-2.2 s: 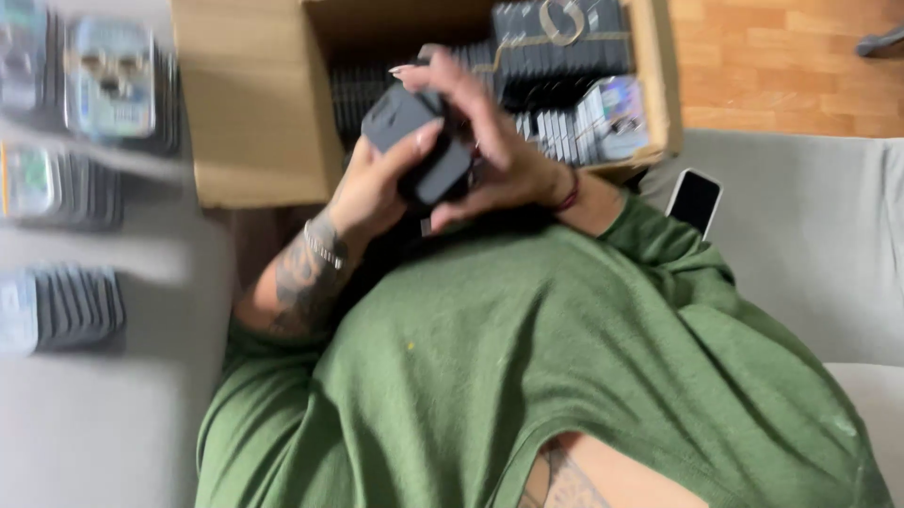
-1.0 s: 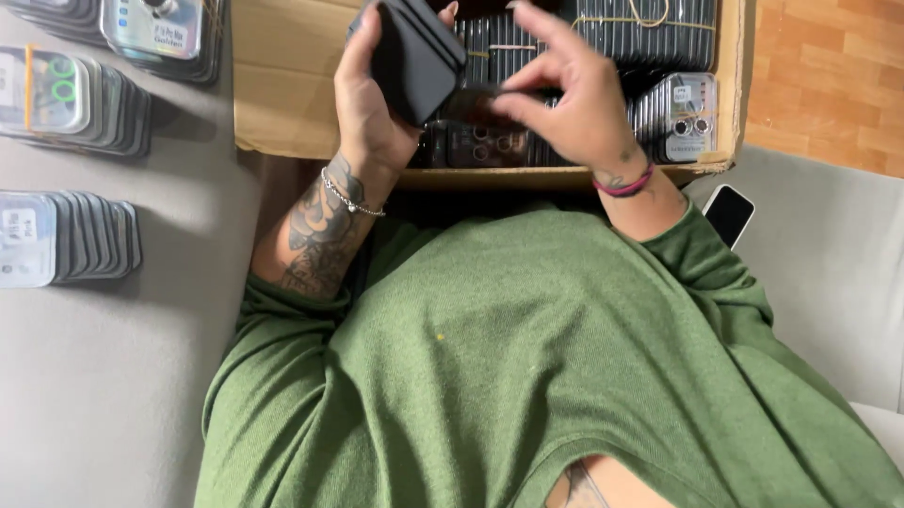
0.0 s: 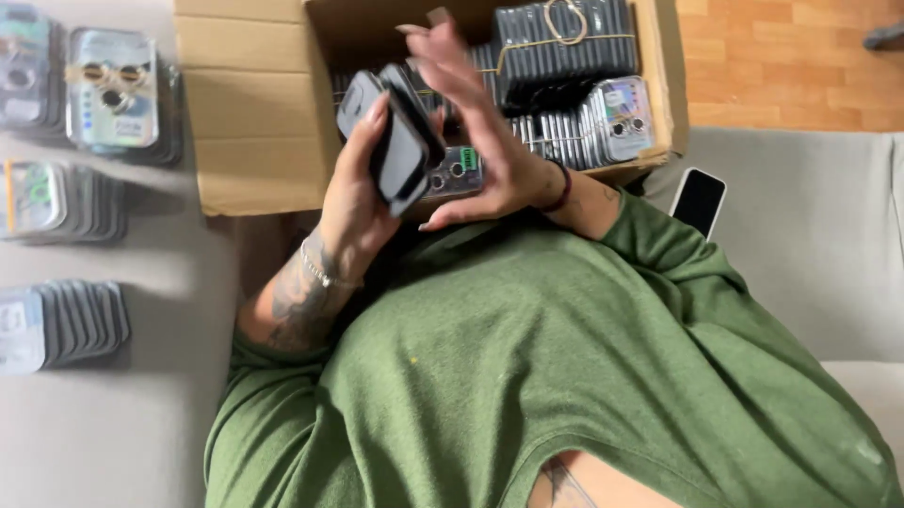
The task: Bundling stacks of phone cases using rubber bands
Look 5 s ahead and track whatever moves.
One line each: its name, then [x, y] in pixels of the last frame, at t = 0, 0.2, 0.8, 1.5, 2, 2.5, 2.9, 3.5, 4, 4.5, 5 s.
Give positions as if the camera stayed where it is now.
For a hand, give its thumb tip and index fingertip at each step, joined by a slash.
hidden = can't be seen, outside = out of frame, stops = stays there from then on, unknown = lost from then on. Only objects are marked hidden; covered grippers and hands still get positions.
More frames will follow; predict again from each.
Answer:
stack of black-backed phone cases: [391, 138] [422, 174] [451, 153] [403, 133] [398, 136] [404, 146] [399, 147] [401, 137] [405, 142] [402, 137] [415, 146]
left hand: [384, 112]/[416, 97] [406, 160]/[445, 140] [424, 140]/[440, 142] [415, 121]/[428, 108] [412, 128]/[426, 113] [411, 134]/[427, 105] [406, 142]/[434, 107] [410, 120]/[430, 104] [413, 124]/[437, 113] [396, 130]/[428, 108] [420, 142]/[437, 115]
right hand: [435, 226]/[436, 106] [453, 251]/[436, 57] [448, 218]/[465, 65] [511, 190]/[551, 61] [546, 164]/[540, 79] [423, 217]/[425, 63] [408, 211]/[407, 72] [514, 163]/[569, 41] [535, 171]/[563, 52] [435, 211]/[472, 40] [458, 230]/[456, 52]

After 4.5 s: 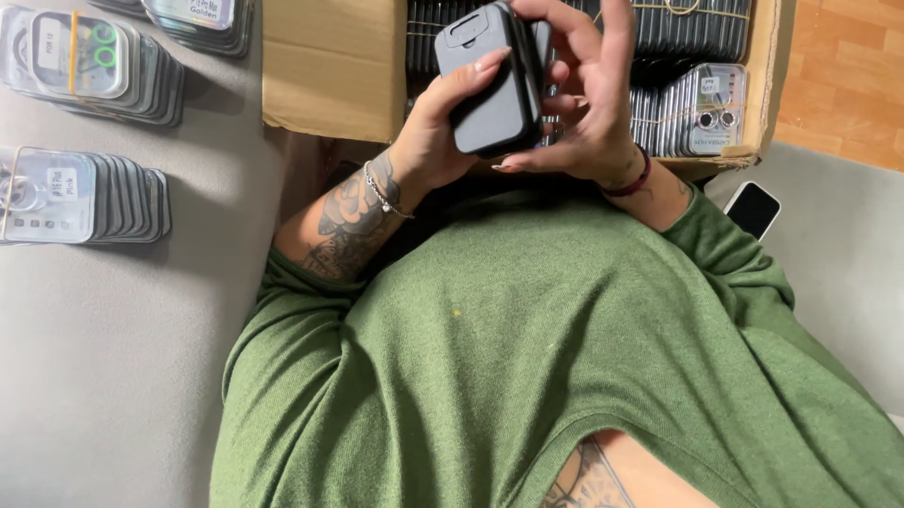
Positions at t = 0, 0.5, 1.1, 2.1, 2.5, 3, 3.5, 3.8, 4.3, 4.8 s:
stack of black-backed phone cases: [493, 79] [505, 92] [496, 78] [503, 96] [489, 96] [494, 80] [498, 80] [517, 98] [510, 116] [517, 79]
left hand: [489, 70]/[525, 53] [514, 88]/[532, 63] [497, 80]/[523, 64] [516, 90]/[531, 76] [479, 83]/[509, 78] [477, 62]/[515, 55] [503, 81]/[528, 65] [509, 84]/[533, 69] [515, 118]/[531, 95] [507, 68]/[536, 62]
right hand: [507, 168]/outside [528, 192]/outside [550, 136]/outside [523, 212]/[556, 5] [508, 188]/outside [490, 180]/outside [577, 128]/[638, 55] [527, 162]/[543, 29] [515, 207]/[584, 10] [577, 134]/[704, 7]

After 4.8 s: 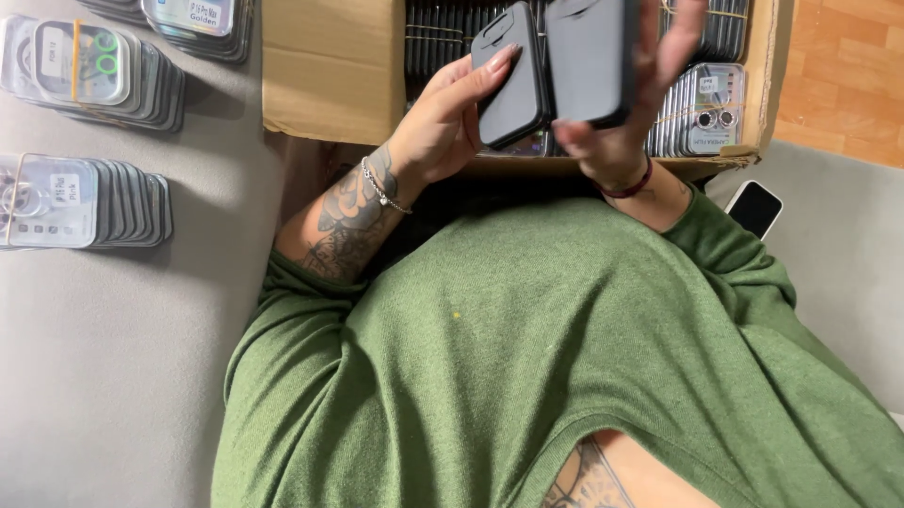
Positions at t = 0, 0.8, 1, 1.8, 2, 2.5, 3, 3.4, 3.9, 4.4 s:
stack of black-backed phone cases: [513, 76] [513, 85] [495, 83] [494, 82] [494, 82] [488, 82] [491, 83] [490, 77] [489, 91] [500, 93]
left hand: [502, 65]/[531, 58] [499, 57]/[513, 41] [505, 72]/[521, 49] [505, 70]/[526, 52] [489, 73]/[520, 59] [492, 72]/[540, 46] [486, 73]/[512, 62] [485, 61]/[518, 48] [478, 80]/[525, 72] [496, 76]/[529, 65]
right hand: [574, 130]/outside [509, 160]/[531, 19] [498, 187]/outside [499, 177]/outside [527, 142]/outside [635, 125]/outside [502, 170]/outside [644, 120]/[704, 29] [503, 181]/outside [513, 182]/[553, 20]

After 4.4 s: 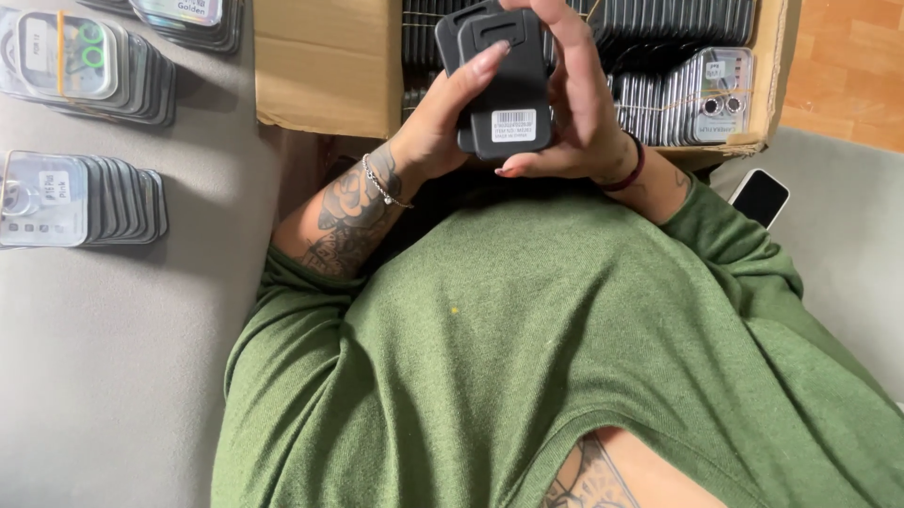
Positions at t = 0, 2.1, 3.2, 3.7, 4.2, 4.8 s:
stack of black-backed phone cases: [499, 80] [491, 68] [503, 77] [498, 71] [515, 90] [494, 87]
left hand: [495, 63]/[529, 52] [489, 41]/[524, 36] [505, 68]/[523, 55] [477, 51]/[498, 47] [517, 73]/[543, 51] [476, 67]/[529, 67]
right hand: [513, 173]/[553, 3] [713, 84]/outside [504, 176]/outside [496, 179]/outside [507, 181]/[552, 0] [497, 171]/outside

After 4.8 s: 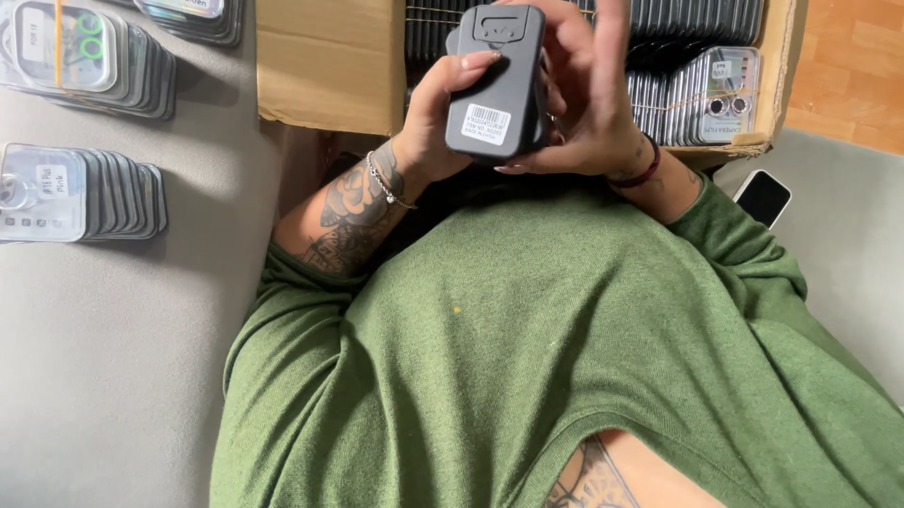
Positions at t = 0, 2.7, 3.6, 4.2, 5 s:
stack of black-backed phone cases: [497, 83] [486, 53] [532, 99] [542, 78] [534, 89]
left hand: [479, 62]/[533, 63] [517, 52]/[513, 38] [498, 91]/[560, 82] [512, 90]/[545, 71] [518, 75]/[547, 47]
right hand: [499, 169]/outside [509, 60]/[510, 35] [534, 206]/[596, 8] [534, 154]/[595, 3] [508, 172]/[556, 15]

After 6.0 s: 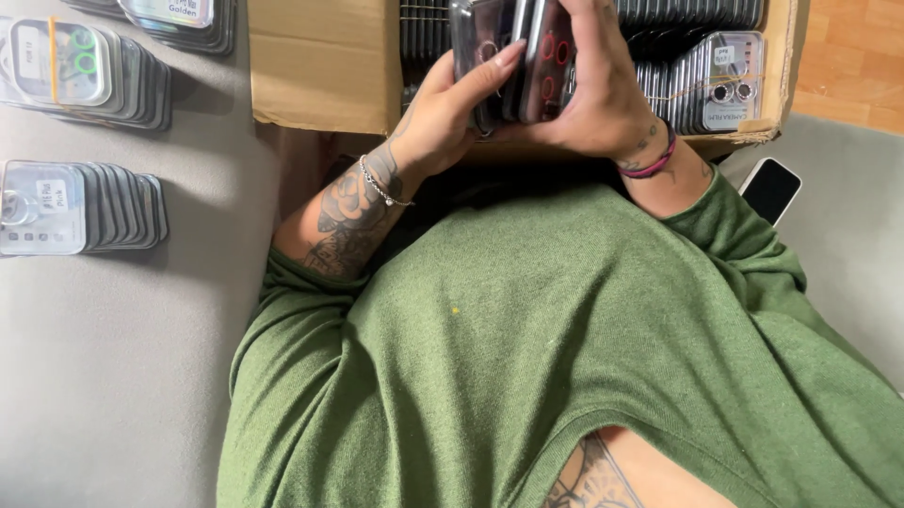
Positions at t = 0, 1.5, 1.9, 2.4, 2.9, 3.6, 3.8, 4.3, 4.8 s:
stack of black-backed phone cases: [511, 59] [513, 50] [534, 39] [515, 63] [514, 60] [500, 61] [499, 62] [514, 62] [510, 86]
left hand: [510, 56]/[523, 43] [503, 33]/[525, 40] [485, 25]/[515, 29] [496, 41]/[517, 21] [491, 29]/[502, 16] [538, 80]/[507, 27] [520, 60]/[495, 24] [534, 112]/[525, 28] [537, 105]/[544, 75]
right hand: [491, 133]/outside [485, 108]/outside [510, 76]/outside [481, 134]/outside [482, 127]/outside [469, 132]/outside [475, 130]/outside [553, 3]/outside [475, 109]/[502, 7]

